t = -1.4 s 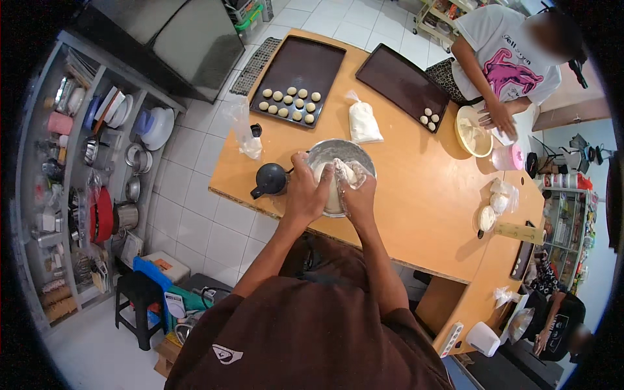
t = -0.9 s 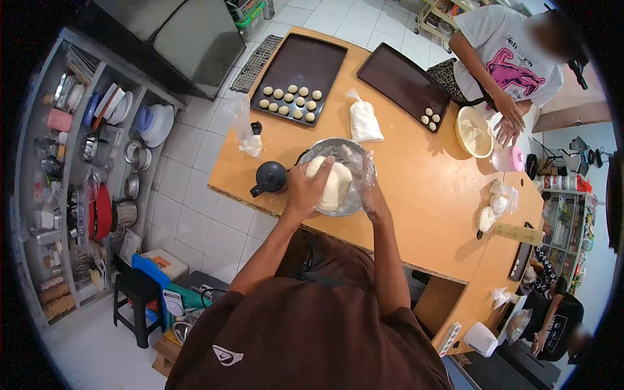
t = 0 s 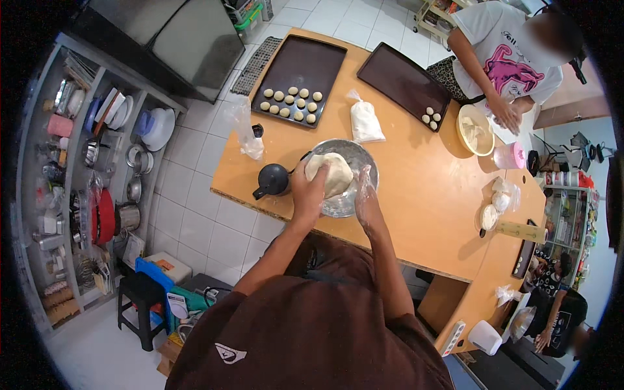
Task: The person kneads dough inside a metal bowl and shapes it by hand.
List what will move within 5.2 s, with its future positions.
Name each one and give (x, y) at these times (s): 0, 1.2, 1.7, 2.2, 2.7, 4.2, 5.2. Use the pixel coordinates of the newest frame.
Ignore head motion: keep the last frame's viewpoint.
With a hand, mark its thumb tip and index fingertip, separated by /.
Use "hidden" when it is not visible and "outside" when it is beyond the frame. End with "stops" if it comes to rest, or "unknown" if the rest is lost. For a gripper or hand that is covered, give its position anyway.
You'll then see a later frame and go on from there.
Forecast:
large lump of pale dough: (331, 174) (339, 185) (333, 191) (330, 184) (331, 185) (333, 180) (333, 202)
left hand: (326, 163)/(324, 161) (332, 166)/(334, 172) (311, 158)/(313, 158) (320, 160)/(328, 170) (312, 157)/(324, 168) (318, 163)/(336, 159) (352, 209)/(349, 192)
right hand: (354, 177)/(350, 171) (366, 168)/(352, 164) (342, 178)/(340, 172) (352, 178)/(353, 165) (344, 170)/(345, 164) (390, 182)/(378, 141) (343, 179)/(343, 138)

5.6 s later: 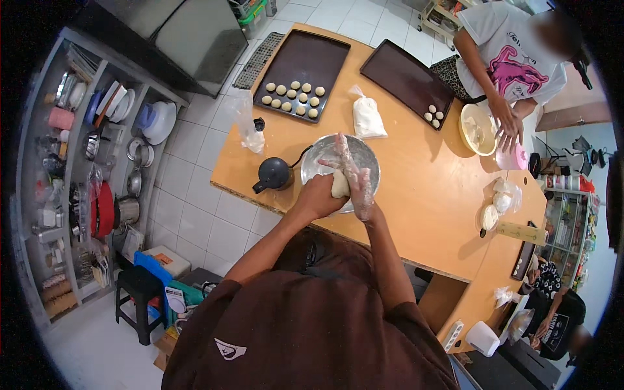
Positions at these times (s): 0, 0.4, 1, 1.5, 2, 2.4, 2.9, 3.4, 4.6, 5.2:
large lump of pale dough: (338, 185) (345, 187) (333, 181) (371, 164) (347, 174) (343, 180) (337, 174) (343, 163) (347, 169) (343, 176)
left hand: (348, 197)/(340, 184) (355, 204)/(349, 187) (318, 160)/(359, 157) (324, 159)/(342, 153) (347, 148)/(351, 157) (311, 144)/(345, 152) (345, 155)/(351, 145) (353, 147)/(342, 155) (341, 149)/(344, 157) (330, 142)/(344, 145)
right hand: (366, 168)/(341, 140) (383, 175)/(349, 149) (400, 194)/(377, 138) (368, 159)/(368, 153) (366, 177)/(375, 157) (353, 168)/(354, 154) (319, 192)/(339, 165) (326, 211)/(351, 169) (347, 174)/(347, 153) (342, 188)/(368, 142)

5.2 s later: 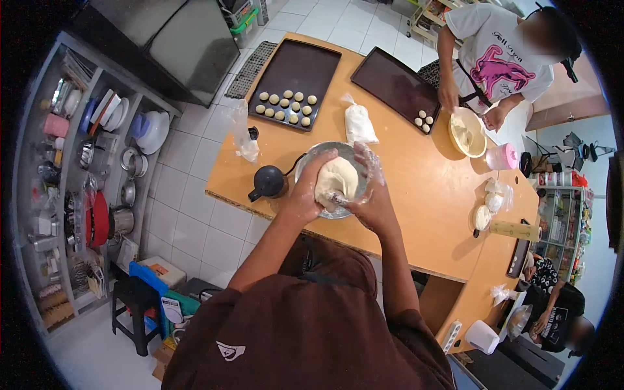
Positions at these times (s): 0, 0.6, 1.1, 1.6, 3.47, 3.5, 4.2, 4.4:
large lump of pale dough: (336, 181) (336, 183) (338, 177) (333, 185) (343, 183) (349, 185) (334, 195) (348, 188)
left hand: (323, 149)/(336, 151) (301, 142)/(342, 152) (343, 160)/(345, 158) (307, 154)/(341, 164) (307, 152)/(342, 164) (309, 153)/(341, 164) (330, 159)/(347, 168) (317, 156)/(344, 157)
right hand: (336, 194)/(360, 148) (324, 187)/(344, 150) (356, 168)/(348, 159) (334, 181)/(336, 168) (354, 165)/(351, 165) (359, 163)/(355, 164) (329, 203)/(353, 162) (353, 176)/(356, 172)

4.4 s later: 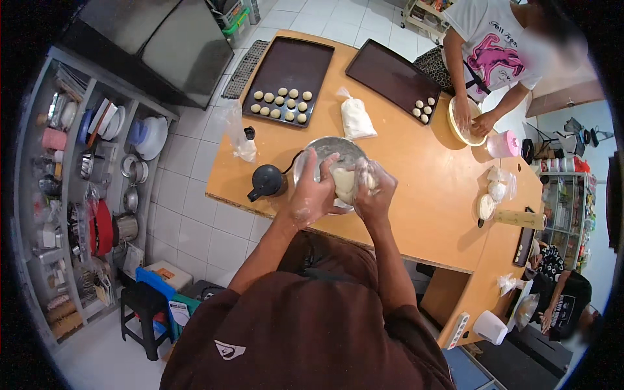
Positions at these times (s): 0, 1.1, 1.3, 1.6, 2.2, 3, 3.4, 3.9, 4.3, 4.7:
large lump of pale dough: (346, 183) (333, 197) (327, 194) (330, 187) (317, 185) (353, 178) (344, 183) (342, 196) (341, 201) (345, 193)
left hand: (312, 153)/(340, 152) (331, 171)/(345, 172) (319, 163)/(335, 162) (303, 147)/(343, 157) (335, 155)/(337, 173) (350, 168)/(357, 161) (343, 153)/(354, 171) (344, 207)/(353, 189) (336, 228)/(354, 204) (353, 211)/(352, 192)
right hand: (350, 171)/(354, 167) (339, 182)/(354, 152) (318, 210)/(329, 161) (312, 218)/(310, 178) (344, 247)/(347, 222) (349, 247)/(351, 232) (350, 239)/(349, 223) (360, 248)/(360, 231) (363, 248)/(363, 235) (352, 239)/(353, 229)

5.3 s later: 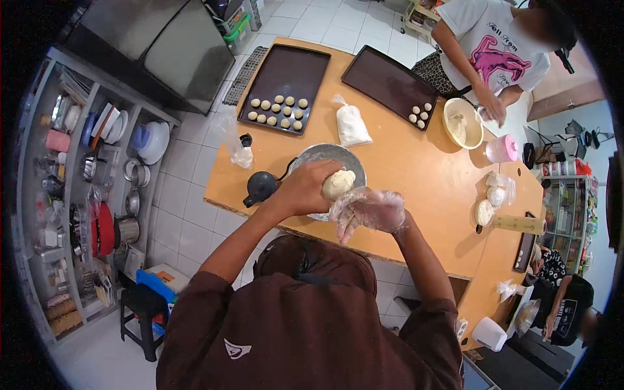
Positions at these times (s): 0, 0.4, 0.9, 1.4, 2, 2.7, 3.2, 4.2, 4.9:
large lump of pale dough: (338, 184) (331, 182) (308, 169) (328, 178) (335, 177) (332, 170) (323, 167) (312, 141) (306, 139)
left hand: (341, 201)/(342, 172) (339, 204)/(331, 161) (318, 174)/(297, 155) (302, 154)/(336, 154) (346, 184)/(339, 162) (342, 163)/(341, 166) (327, 157)/(330, 156) (316, 137)/(320, 130) (314, 135)/(318, 129)
right hand: (380, 192)/(334, 215) (405, 161)/(333, 180) (407, 174)/(357, 157) (311, 225)/(316, 177) (341, 234)/(335, 211) (326, 222)/(327, 203) (332, 220)/(325, 199) (340, 230)/(328, 214) (337, 248)/(326, 236)

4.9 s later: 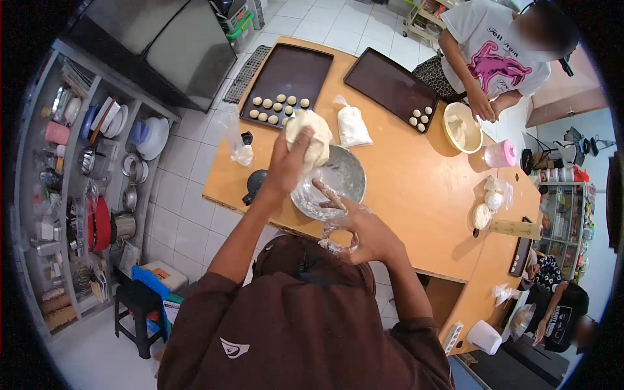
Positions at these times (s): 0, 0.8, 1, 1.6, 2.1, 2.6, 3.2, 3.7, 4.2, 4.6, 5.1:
large lump of pale dough: (309, 138) (335, 187) (340, 188) (312, 158) (339, 193) (329, 184) (333, 189) (326, 188) (333, 183) stops
left hand: (318, 134)/(321, 129) (329, 159)/(348, 174) (352, 182)/(352, 189) (322, 143)/(322, 147) (311, 160)/(349, 176) (323, 172)/(325, 173) (329, 174)/(334, 172) (316, 160)/(333, 167) (329, 167)/(325, 175) (320, 167)/(313, 176) (316, 166)/(308, 177)
right hand: (337, 248)/(326, 236) (338, 242)/(334, 217) (334, 247)/(328, 221) (336, 247)/(331, 229) (341, 176)/(345, 169) (398, 164)/(353, 160) (372, 181)/(347, 158) (340, 173)/(335, 163) (351, 167)/(348, 168) (360, 167)/(357, 171) (370, 172)/(368, 178)

